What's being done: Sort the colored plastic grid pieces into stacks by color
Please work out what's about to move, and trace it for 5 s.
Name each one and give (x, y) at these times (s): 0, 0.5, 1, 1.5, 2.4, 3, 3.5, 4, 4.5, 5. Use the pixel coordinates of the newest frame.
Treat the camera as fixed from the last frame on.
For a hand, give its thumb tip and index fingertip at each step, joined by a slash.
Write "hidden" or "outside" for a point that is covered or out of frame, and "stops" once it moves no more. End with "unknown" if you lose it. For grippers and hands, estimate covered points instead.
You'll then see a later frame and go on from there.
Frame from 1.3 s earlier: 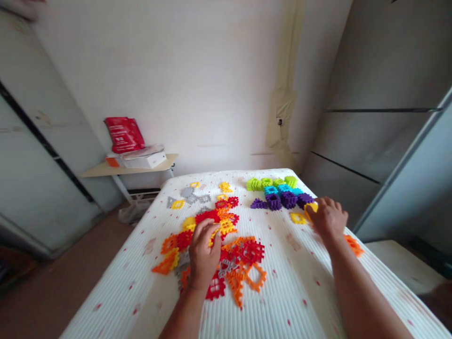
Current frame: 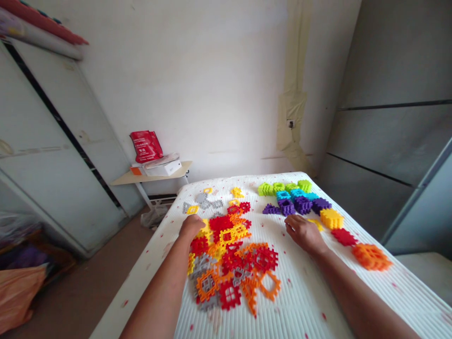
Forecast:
solid yellow square piece: (204, 226) (213, 218) (247, 230) (249, 232) (331, 211) stops
yellow square window piece: hidden hidden hidden hidden (199, 236) (199, 236) (199, 236) (199, 236) (201, 235) (218, 226)
left hand: (204, 226)/(202, 225) (210, 218)/(208, 212) (243, 234)/(238, 234) (247, 235)/(240, 235) (239, 234)/(235, 232) (239, 234)/(236, 232) (219, 228)/(220, 226) (196, 240)/(195, 236) (195, 236)/(193, 233) (213, 228)/(208, 229)
right hand: (289, 224)/(287, 228) (284, 225)/(280, 226) (253, 246)/(255, 229) (251, 246)/(253, 231) (333, 216)/(337, 213) (334, 218)/(337, 216) (321, 209)/(320, 205) (286, 224)/(284, 226) (282, 230)/(282, 236) (282, 230)/(282, 236)

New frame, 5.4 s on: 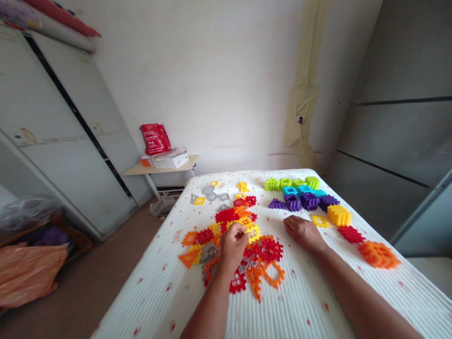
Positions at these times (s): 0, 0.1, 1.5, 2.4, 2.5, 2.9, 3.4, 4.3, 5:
yellow square window piece: (252, 232) (254, 233) (261, 223) (319, 217) (319, 217) (319, 218) (318, 218) hidden (318, 218)
left hand: (248, 234)/(245, 234) (249, 235)/(246, 235) (247, 229)/(240, 220) (248, 230)/(242, 221) (248, 231)/(242, 220) (248, 230)/(242, 221) (248, 230)/(243, 220) (241, 228)/(238, 220) (209, 228)/(210, 222)
right hand: (287, 225)/(287, 230) (287, 225)/(286, 230) (266, 234)/(266, 223) (319, 222)/(326, 220) (319, 223)/(325, 220) (318, 223)/(325, 222) (319, 223)/(323, 220) (309, 220)/(310, 219) (290, 228)/(288, 231)

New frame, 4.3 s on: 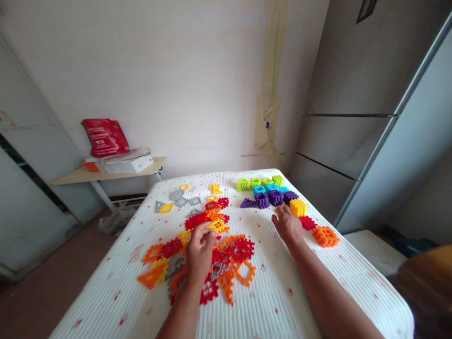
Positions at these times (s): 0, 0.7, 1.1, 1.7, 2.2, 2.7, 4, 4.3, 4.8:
yellow open frame piece: (184, 237) (184, 237) (185, 236) (187, 233) (180, 227) (188, 226) (197, 228) (199, 229) (200, 232)
yellow square window piece: (218, 225) (218, 225) (218, 225) (218, 225) (218, 225) hidden hidden hidden (217, 237)
left hand: (213, 232)/(209, 225) (177, 237)/(178, 230) (188, 236)/(184, 238) (180, 239)/(181, 232) (178, 229)/(169, 226) (187, 228)/(182, 223) (192, 228)/(189, 221) stops
right hand: (276, 215)/(276, 215) (260, 225)/(259, 228) (260, 225)/(258, 229) (260, 225)/(259, 229) (232, 226)/(225, 220) (226, 225)/(224, 228) (220, 224)/(219, 222) (220, 229)/(219, 229) (223, 239)/(220, 237)

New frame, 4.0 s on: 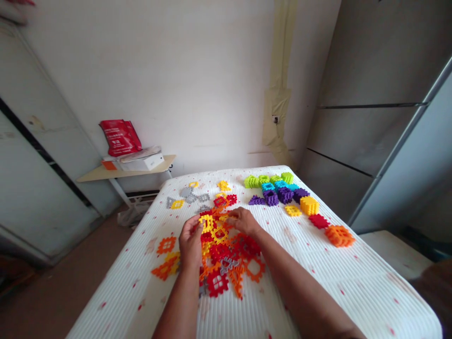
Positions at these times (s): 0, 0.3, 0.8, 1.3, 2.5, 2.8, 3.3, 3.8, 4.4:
yellow square window piece: hidden hidden (226, 233) (230, 221) (280, 222) (280, 223) (292, 207) stops
left hand: (202, 223)/(199, 217) (204, 223)/(202, 217) (205, 224)/(202, 217) (205, 224)/(204, 218) (211, 226)/(210, 217) (211, 226)/(210, 217) (211, 226)/(210, 218) (211, 225)/(210, 217) (205, 228)/(206, 218)
right hand: (228, 221)/(228, 219) (229, 225)/(227, 226) (232, 235)/(229, 233) (234, 215)/(237, 225) (284, 226)/(283, 218) (285, 229)/(285, 220) (293, 213)/(296, 211) stops

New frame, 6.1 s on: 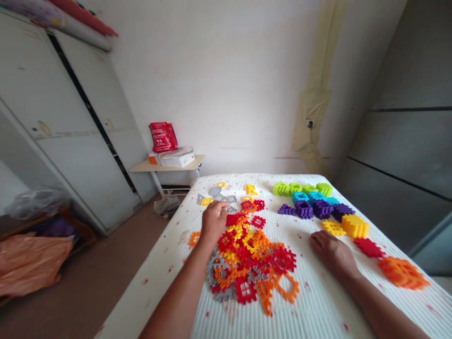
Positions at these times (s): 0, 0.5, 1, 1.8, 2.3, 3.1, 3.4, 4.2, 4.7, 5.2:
yellow square window piece: (206, 202) (209, 202) (216, 213) (239, 221) (262, 230) (293, 223) (329, 221) (330, 224) stops
left hand: (222, 210)/(228, 207) (208, 208)/(211, 201) (214, 218)/(216, 208) (209, 221)/(213, 218) (256, 230)/(251, 224) (267, 237)/(258, 228) (264, 238)/(258, 229) (264, 238)/(259, 231) (265, 238)/(261, 232) (241, 223)/(243, 221)
right hand: (312, 238)/(313, 244) (310, 239)/(311, 245) (312, 239)/(311, 244) (315, 239)/(311, 242) (294, 244)/(293, 233) (297, 235)/(298, 224) (332, 228)/(335, 224) (334, 231)/(336, 229) (331, 230)/(333, 225) (289, 220)/(285, 215)

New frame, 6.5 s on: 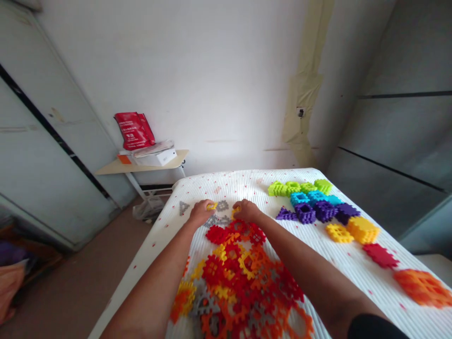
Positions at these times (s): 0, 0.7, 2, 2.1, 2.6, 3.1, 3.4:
yellow piece with round hole: (212, 206) (220, 235) (294, 265) (297, 257) (340, 229) (341, 232) (338, 233)
small cluster of yellow pieces: (236, 211) (247, 233) (227, 231) stops
left hand: (213, 212)/(214, 205) (224, 237)/(228, 231) (294, 269)/(281, 269) (293, 268)/(280, 262) (288, 274)/(278, 266) (284, 275)/(278, 270) (283, 277)/(277, 268)
right hand: (235, 216)/(233, 209) (253, 232)/(248, 234) (300, 284)/(296, 264) (307, 272)/(303, 252) (344, 238)/(346, 232) (343, 239)/(345, 234) (340, 237)/(341, 230)

